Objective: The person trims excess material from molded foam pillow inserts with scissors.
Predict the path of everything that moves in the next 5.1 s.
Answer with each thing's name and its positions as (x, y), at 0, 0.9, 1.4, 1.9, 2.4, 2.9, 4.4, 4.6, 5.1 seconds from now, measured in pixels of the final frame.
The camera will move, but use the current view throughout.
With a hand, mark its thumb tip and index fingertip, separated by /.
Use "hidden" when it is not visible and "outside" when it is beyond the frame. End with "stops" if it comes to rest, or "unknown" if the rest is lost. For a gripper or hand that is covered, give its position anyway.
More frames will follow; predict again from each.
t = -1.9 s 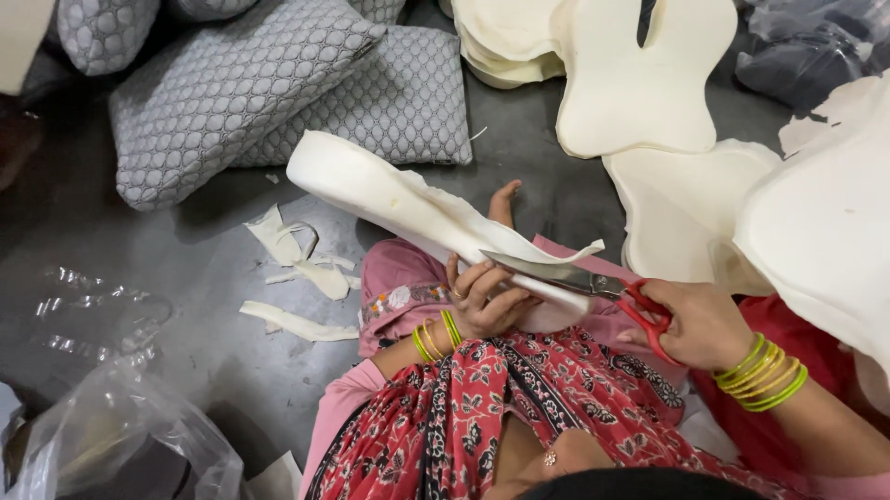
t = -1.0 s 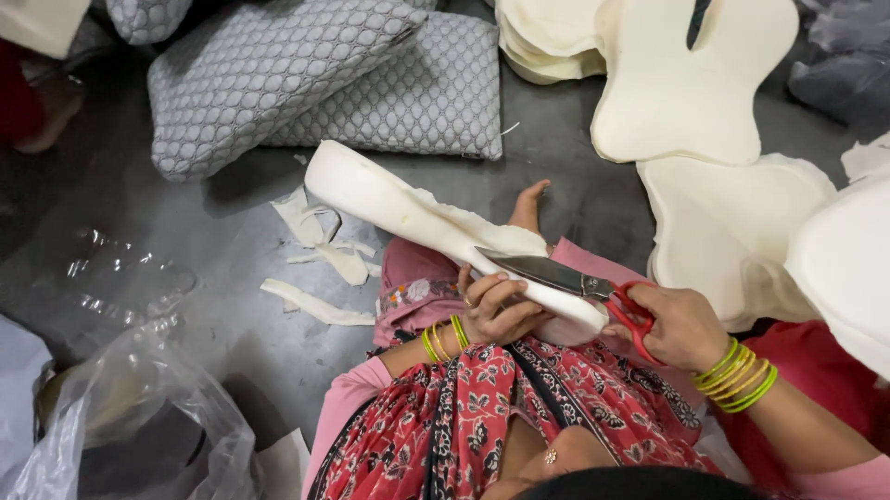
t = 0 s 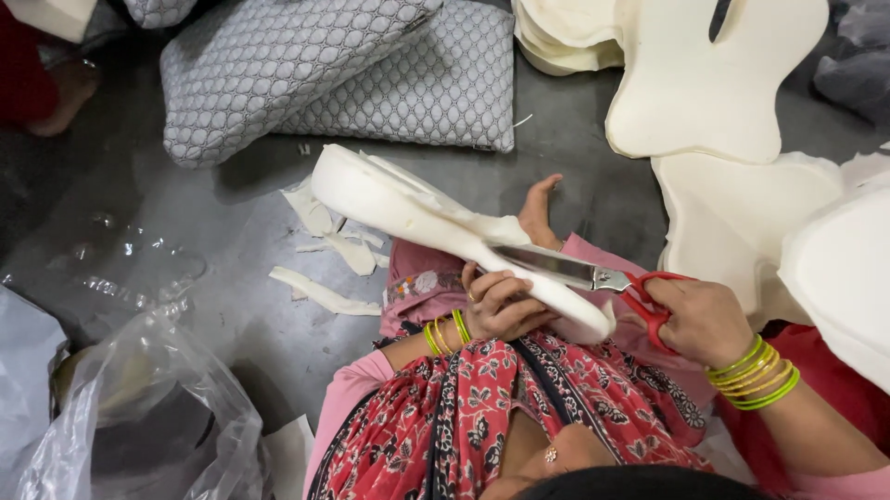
red-handled scissors: (604, 279) (535, 243) (700, 246) (788, 297) (765, 250) (741, 240) (718, 218) (724, 214) (700, 208)
white molded foam pillow insert: (456, 233) (430, 247) (493, 95) (534, 179) (529, 193) (529, 198) (521, 185) (520, 184) (514, 183)
long foam trimming strip: hidden hidden hidden (556, 200) (523, 217) (544, 201) (567, 175) (569, 174) (573, 171)
left hand: (555, 312)/(541, 307) (436, 242)/(393, 217) (461, 92)/(489, 9) (542, 153)/(594, 130) (528, 165)/(569, 135) (529, 158)/(574, 147) (572, 117)/(546, 127) (575, 118)/(548, 127) (581, 112)/(551, 128)
right hand: (633, 319)/(652, 296) (525, 283)/(542, 273) (646, 289)/(657, 294) (739, 326)/(776, 331) (760, 304)/(821, 282) (753, 290)/(815, 267) (770, 264)/(803, 244) (783, 269)/(806, 236) (739, 265)/(782, 224)

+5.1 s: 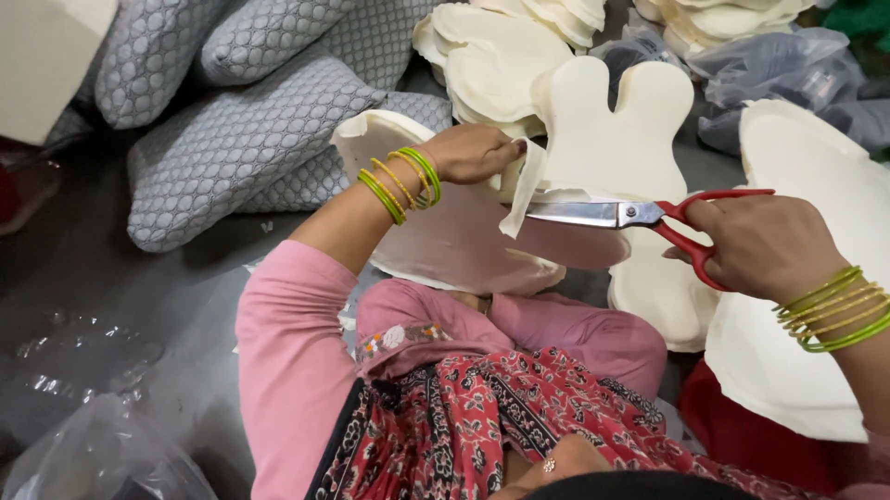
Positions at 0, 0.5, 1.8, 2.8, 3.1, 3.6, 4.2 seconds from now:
red-handled scissors: (633, 214) (627, 211) (619, 214) (647, 218) (671, 227) (748, 269) (662, 303)
white molded foam pillow insert: (476, 215) (471, 213) (469, 217) (489, 221) (489, 222) (523, 209) (476, 224)
long foam trimming strip: (526, 187) (528, 181) (530, 187) (362, 184) (306, 216) (226, 261) (226, 261)
left hand: (522, 147)/(500, 167) (524, 141)/(490, 166) (521, 147)/(494, 167) (328, 180)/(334, 176) (350, 219)/(318, 165) (482, 137)/(474, 116) (512, 195)/(493, 168)
right hand: (675, 255)/(698, 217) (666, 254)/(692, 220) (661, 247)/(685, 234) (601, 280)/(631, 252) (622, 282)/(650, 265) (692, 310)/(715, 312) (629, 337)/(669, 314)

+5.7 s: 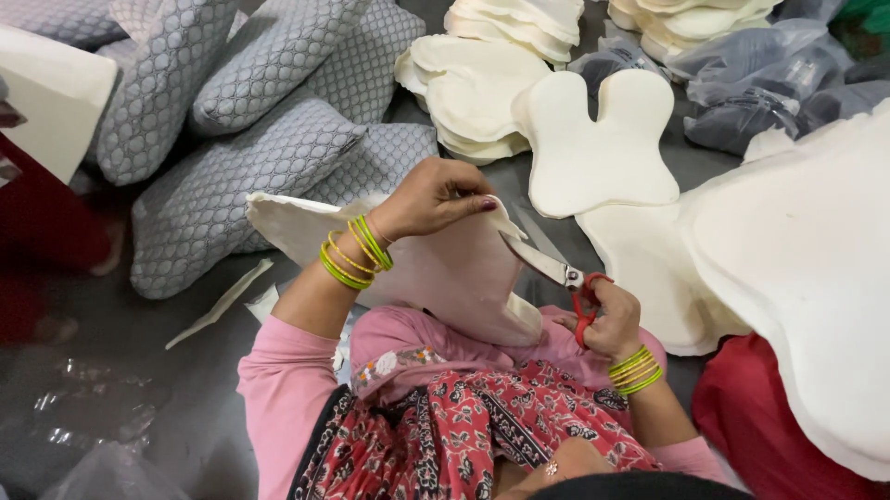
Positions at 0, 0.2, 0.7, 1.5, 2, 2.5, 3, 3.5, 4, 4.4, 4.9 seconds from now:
red-handled scissors: (570, 276) (564, 277) (557, 268) (581, 258) (587, 235) (571, 220) (570, 204) (551, 195) (541, 190) (527, 186) (522, 183)
white molded foam pillow insert: (424, 264) (423, 264) (419, 262) (407, 266) (400, 273) (405, 274) (399, 268) (404, 270) stops
ragged foam trimming strip: hidden hidden hidden hidden hidden (495, 216) (477, 210) (473, 206) (462, 203) (454, 203) (446, 200)
left hand: (493, 207)/(489, 200) (492, 206)/(490, 198) (488, 205)/(482, 195) (480, 204)/(477, 194) (481, 208)/(478, 201) (487, 207)/(485, 200) (400, 223)/(399, 198) (396, 205)/(397, 210) (379, 248)/(364, 219) (388, 247)/(363, 223) (388, 247)/(367, 233)
right hand: (551, 321)/(586, 302) (544, 317)/(579, 298) (542, 309)/(578, 297) (588, 304)/(600, 270) (611, 285)/(626, 244) (605, 273)/(629, 231) (608, 248)/(630, 207) (601, 235)/(620, 194) (588, 224)/(601, 184) (578, 228)/(593, 176) (575, 225)/(597, 177)

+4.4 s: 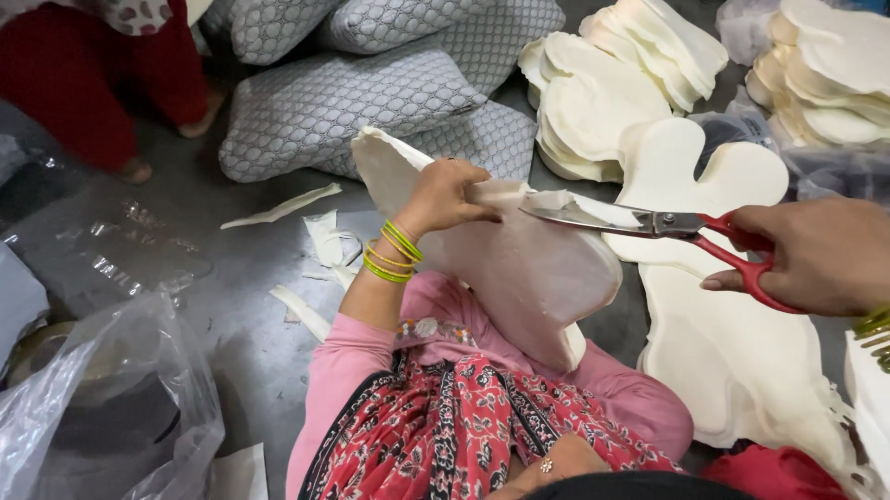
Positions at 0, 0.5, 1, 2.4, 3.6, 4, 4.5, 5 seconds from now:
red-handled scissors: (669, 224) (664, 218) (652, 206) (585, 187) (581, 186) (666, 188) (639, 267) (661, 323)
ragged foam trimming strip: (584, 207) (579, 200) (560, 200) (500, 186) (504, 182) (524, 156) (545, 171) (567, 185)
left hand: (499, 219)/(485, 187) (502, 219)/(488, 198) (503, 224)/(489, 200) (503, 227)/(476, 196) (502, 225)/(476, 193) (491, 218)/(486, 178) (464, 137)/(451, 134) (423, 152)/(407, 125)
right hand: (706, 287)/(745, 244) (704, 283)/(749, 247) (701, 265)/(734, 231) (636, 227)/(640, 183) (658, 217)/(652, 187) (696, 252)/(722, 224) (625, 316)/(640, 315) (638, 354)/(636, 361)

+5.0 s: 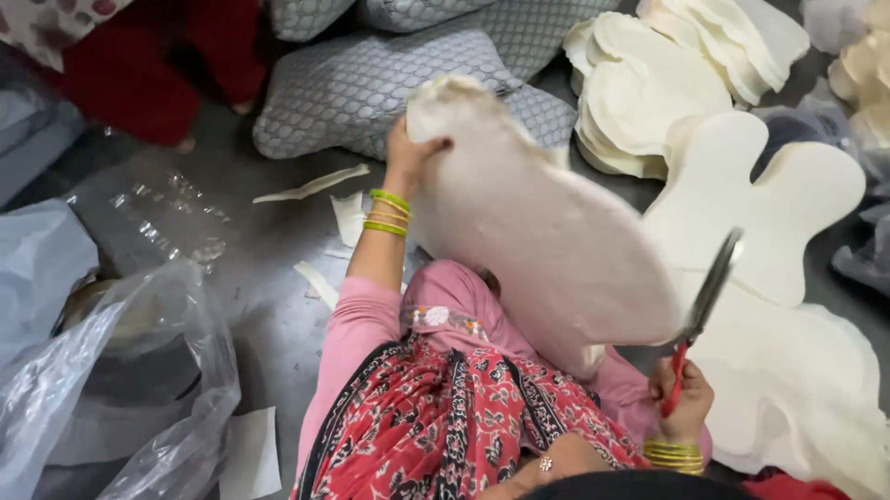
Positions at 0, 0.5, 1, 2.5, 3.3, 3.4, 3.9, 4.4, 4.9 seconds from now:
red-handled scissors: (690, 331) (776, 381) (684, 340) (658, 387) (659, 378) (658, 374) (644, 372) (657, 351) (657, 347)
white molded foam pillow insert: (535, 233) (531, 207) (498, 269) (532, 220) (526, 229) (528, 229) (523, 227) (530, 233) (533, 235)
ragged foam trimming strip: (599, 184) (622, 200) hidden hidden hidden hidden hidden hidden hidden
left hand: (450, 142)/(435, 114) (593, 257)/(604, 245) (481, 336)/(486, 331) (558, 291)/(538, 259) (555, 293)/(537, 262) (556, 295)/(538, 264) (547, 299)/(529, 268) (564, 289)/(549, 258) (570, 292)/(555, 258)
right hand: (663, 361)/(660, 367) (722, 388)/(717, 396) (644, 363)/(649, 373) (661, 420)/(701, 418) (677, 414)/(697, 406) (663, 405)/(697, 404) (684, 416)/(689, 403) (671, 392)/(698, 384) (659, 386)/(695, 385)

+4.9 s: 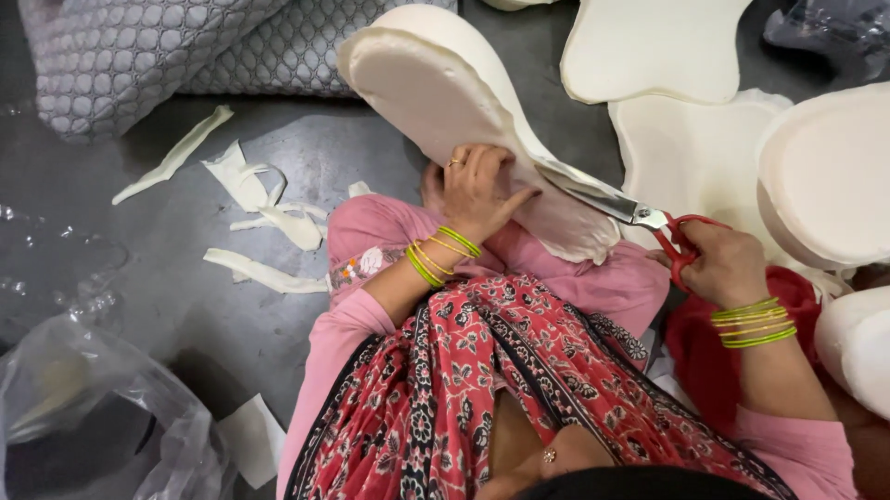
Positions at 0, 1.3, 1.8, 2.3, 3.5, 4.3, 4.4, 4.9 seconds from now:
red-handled scissors: (642, 215) (621, 201) (623, 203) (650, 260) (653, 243) (644, 238) (642, 238) (632, 230)
left hand: (535, 192)/(508, 157) (537, 188)/(510, 158) (535, 184)/(504, 156) (505, 176)/(467, 153) (503, 179)/(465, 158) stops
right hand: (650, 257)/(689, 245) (636, 239)/(657, 223) (630, 242)/(654, 227) (628, 296)/(665, 280) (679, 281)/(688, 265) (660, 272)/(684, 261) (663, 274)/(685, 263) (659, 267)/(679, 256)

